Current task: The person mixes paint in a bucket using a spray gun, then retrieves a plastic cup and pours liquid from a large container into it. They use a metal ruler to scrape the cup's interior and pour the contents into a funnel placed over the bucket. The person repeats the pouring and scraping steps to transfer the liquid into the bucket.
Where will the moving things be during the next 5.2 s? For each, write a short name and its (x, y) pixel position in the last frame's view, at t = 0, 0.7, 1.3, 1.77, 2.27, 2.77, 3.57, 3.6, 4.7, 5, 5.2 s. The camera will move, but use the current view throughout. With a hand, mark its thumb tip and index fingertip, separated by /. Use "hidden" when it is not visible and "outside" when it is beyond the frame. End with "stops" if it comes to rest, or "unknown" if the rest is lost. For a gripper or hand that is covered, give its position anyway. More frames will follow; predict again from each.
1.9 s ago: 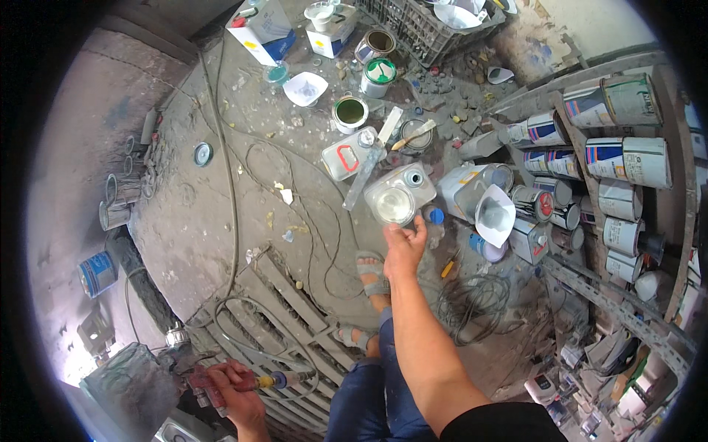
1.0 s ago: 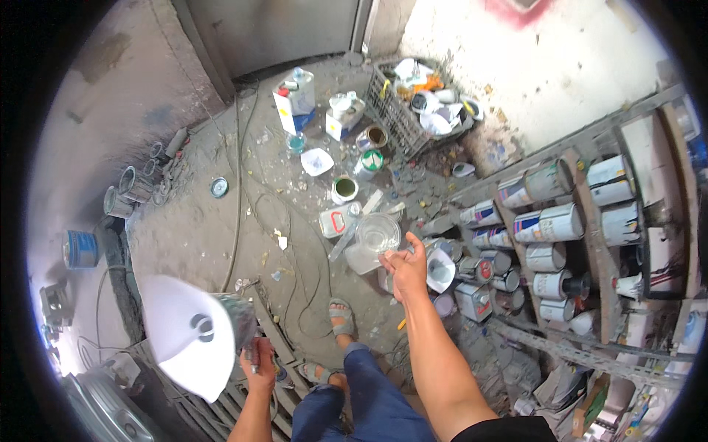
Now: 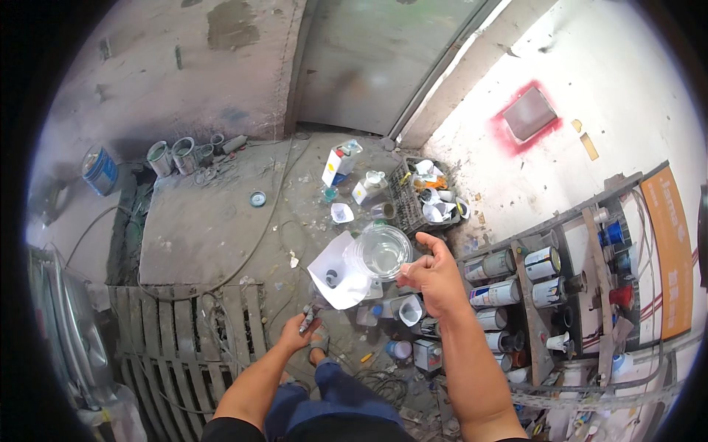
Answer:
spray gun with grey paint cup: (314, 311) (309, 319) (309, 317) (310, 311) (299, 309) (294, 307) (292, 304) (292, 304) (295, 299) (298, 307) (289, 316)
clear plastic measuring cup: (383, 252) (356, 270) (327, 281) (304, 280) (259, 291) (218, 315) (225, 308) (225, 307) (304, 247) (363, 223) (390, 220)
white paper filter funnel: (337, 273) (334, 274) (330, 270) (326, 264) (312, 262) (302, 259) (300, 256) (300, 256) (307, 252) (312, 258) (303, 267)
left hand: (316, 323)/(313, 321) (311, 331)/(311, 327) (310, 334)/(308, 332) (305, 335)/(303, 335) (297, 339)/(296, 336) (292, 336)/(291, 336) (292, 333)/(290, 334) (292, 333)/(290, 334) (298, 326)/(296, 324) (301, 324)/(299, 323) (301, 318)/(299, 318)
right hand: (403, 269)/(417, 241) (394, 270)/(401, 233) (381, 262)/(373, 221) (366, 271)/(350, 223) (339, 295)/(296, 256) (315, 322)/(262, 304) (323, 319)/(273, 303) (323, 318)/(272, 302) (365, 261)/(357, 220) (394, 235)/(403, 205) (404, 240)/(410, 226)

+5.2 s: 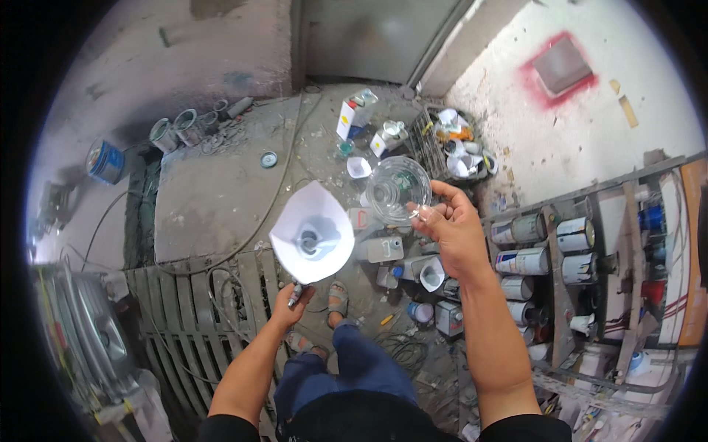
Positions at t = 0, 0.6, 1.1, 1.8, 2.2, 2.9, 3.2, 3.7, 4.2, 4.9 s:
spray gun with grey paint cup: (298, 290) (295, 268) (302, 266) (310, 260) (324, 258) (343, 254) (350, 254) (318, 271) (278, 270) (199, 255)
clear plastic measuring cup: (398, 190) (385, 242) (385, 244) (386, 248) (386, 248) hidden hidden hidden hidden hidden
white paper filter funnel: (312, 234) (256, 266) (262, 264) (272, 261) (313, 254) (381, 217) (395, 225) (396, 245) (385, 252) (385, 252)
left hand: (311, 292)/(309, 290) (305, 283)/(305, 290) (311, 278)/(309, 288) (314, 275)/(311, 285) (323, 282)/(321, 278) (337, 275)/(336, 273) (339, 274)/(337, 271) (318, 288)/(318, 284) (300, 283)/(297, 285) (233, 259)/(235, 266)
right hand: (421, 210)/(430, 190) (388, 262)/(393, 259) (387, 263)/(392, 261) (396, 268)/(399, 268) (395, 270)/(397, 263) (389, 251)/(398, 233) (407, 258)/(423, 241) (395, 269)/(400, 258) (389, 286)/(395, 273) (357, 270)/(350, 261)

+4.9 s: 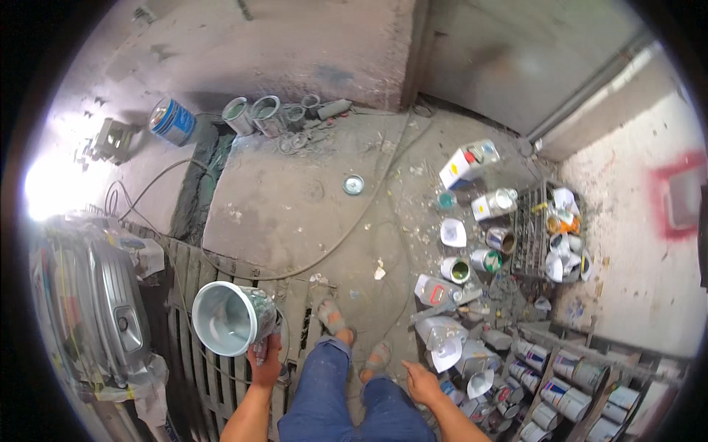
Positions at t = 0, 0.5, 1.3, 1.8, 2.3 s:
spray gun with grey paint cup: (239, 319) (209, 288) (211, 269) (236, 276) (206, 222)
round blue-grey spray gun lid: (353, 185) (353, 185) (356, 187) (300, 159) (125, 152)
left hand: (279, 335)/(280, 344) (239, 288)/(241, 296) (247, 261)/(255, 270) (253, 266)/(257, 269) (223, 262)/(222, 262)
right hand: (412, 376)/(408, 363) (397, 252)/(398, 245) (358, 197)/(354, 176) (297, 150)/(310, 141) (121, 169)/(137, 115)

